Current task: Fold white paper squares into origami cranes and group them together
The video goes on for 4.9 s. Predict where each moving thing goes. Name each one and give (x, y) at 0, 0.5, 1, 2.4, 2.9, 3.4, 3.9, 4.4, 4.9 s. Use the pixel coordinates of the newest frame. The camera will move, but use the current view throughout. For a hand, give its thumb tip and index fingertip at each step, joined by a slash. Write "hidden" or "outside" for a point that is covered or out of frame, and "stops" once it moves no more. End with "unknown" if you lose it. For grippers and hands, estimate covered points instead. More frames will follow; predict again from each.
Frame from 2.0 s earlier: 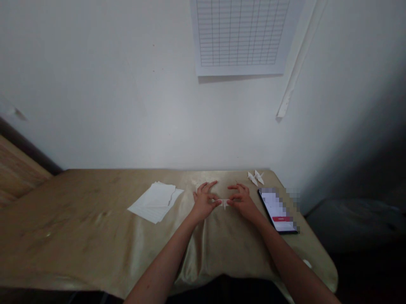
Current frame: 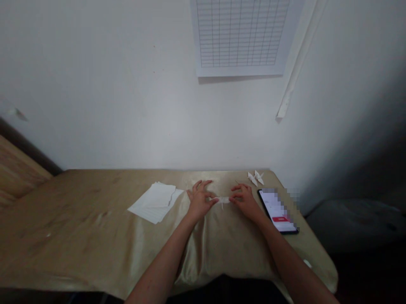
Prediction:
white origami crane: (223, 200) (224, 193) (242, 181) (248, 179) stops
left hand: (217, 201)/(216, 202) (215, 196)/(214, 191) (214, 195)/(215, 192) (217, 200)/(218, 191) (217, 201)/(220, 194) (212, 202)/(213, 193) (174, 194)/(168, 195) (165, 194)/(165, 197) (164, 195)/(165, 198)
right hand: (230, 199)/(231, 201) (236, 194)/(232, 194) (245, 185)/(243, 186) (234, 193)/(231, 183) (227, 202)/(224, 190) stops

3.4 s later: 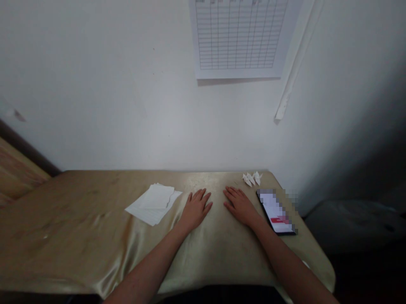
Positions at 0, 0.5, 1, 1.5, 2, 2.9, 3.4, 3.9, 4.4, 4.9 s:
small white paper square: (159, 198) (159, 198) (159, 195) (159, 196) (161, 196) (212, 197) (216, 200) (218, 206) stops
left hand: (211, 203)/(212, 194) (173, 195)/(167, 196) (164, 195)/(164, 199) (162, 196)/(164, 199) (167, 196)/(165, 200) (218, 203)/(216, 205) (216, 207)/(215, 195) (219, 214)/(221, 197) (218, 222)/(218, 204) (216, 220)/(218, 209)
right hand: (225, 203)/(223, 191) (226, 203)/(223, 191) (226, 203)/(224, 191) (226, 203)/(224, 191) (226, 203)/(224, 191) (232, 196)/(227, 187) (227, 205)/(218, 198) (225, 209)/(219, 197) (228, 209)/(223, 200) (229, 210)/(225, 209)

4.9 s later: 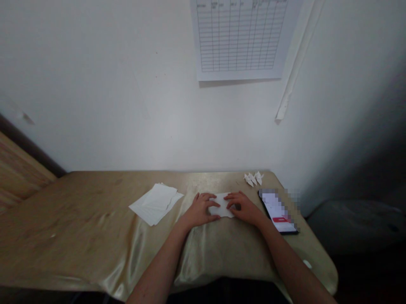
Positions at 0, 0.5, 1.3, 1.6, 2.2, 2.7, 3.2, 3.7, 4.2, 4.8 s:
left hand: (219, 220)/(220, 209) (215, 204)/(217, 205) (214, 205)/(218, 194) (215, 204)/(217, 202) (214, 206)/(216, 203) (214, 205)/(217, 202) (215, 205)/(217, 202) (220, 205)/(216, 201) (218, 207)/(215, 201) (213, 207)/(215, 201)
right hand: (231, 210)/(227, 209) (233, 206)/(229, 199) (232, 197)/(232, 200) (232, 198)/(230, 197) (230, 199)/(230, 200) (230, 200)/(230, 201) (232, 200)/(232, 202) (226, 203)/(227, 201) (228, 205)/(228, 199) (238, 204)/(228, 198)

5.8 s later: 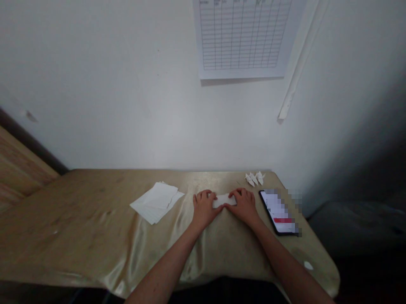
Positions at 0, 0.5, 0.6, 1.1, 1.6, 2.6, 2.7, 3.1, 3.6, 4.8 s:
left hand: (223, 206)/(217, 199) (215, 207)/(215, 200) (213, 208)/(214, 200) (212, 209)/(214, 202) (222, 206)/(215, 199) (211, 209)/(214, 199) (210, 209)/(214, 200) (214, 207)/(214, 197) (214, 207)/(215, 196) (218, 209)/(220, 207)
right hand: (226, 205)/(230, 197) (234, 204)/(233, 196) (236, 204)/(234, 196) (238, 204)/(232, 196) (226, 205)/(232, 196) (239, 204)/(232, 192) (239, 204)/(232, 192) (235, 200)/(233, 192) (235, 201)/(233, 193) (236, 195)/(234, 195)

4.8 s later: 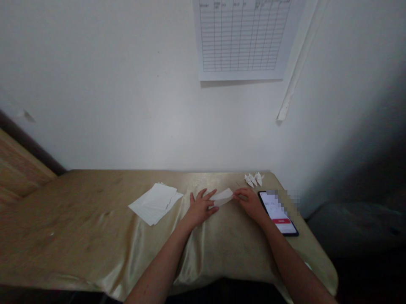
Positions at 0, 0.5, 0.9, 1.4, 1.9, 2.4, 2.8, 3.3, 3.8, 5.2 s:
left hand: (217, 210)/(220, 207) (216, 208)/(219, 206) (221, 215)/(224, 204) (221, 216)/(221, 203) (219, 206)/(220, 205) (216, 203)/(216, 188) (217, 205)/(219, 204) (216, 206)/(219, 204) (217, 205)/(220, 202) (221, 206)/(219, 200)
right hand: (235, 196)/(234, 196) (233, 205)/(230, 203) (232, 206)/(227, 202) (233, 206)/(226, 204) (229, 208)/(228, 207) (231, 200)/(230, 201) (231, 198)/(229, 194) (230, 203)/(230, 201) stops

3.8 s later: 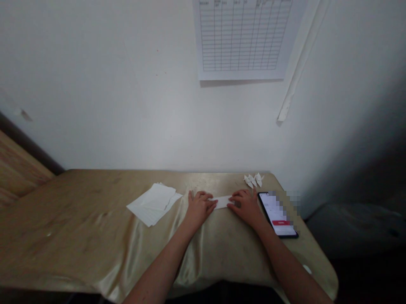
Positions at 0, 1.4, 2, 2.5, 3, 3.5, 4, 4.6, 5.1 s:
right hand: (229, 204)/(229, 201) (227, 204)/(230, 201) (227, 207)/(229, 199) (235, 207)/(229, 197) (237, 207)/(230, 197) (226, 208)/(230, 197) (230, 206)/(229, 196) (238, 205)/(231, 196) (228, 208)/(230, 197)

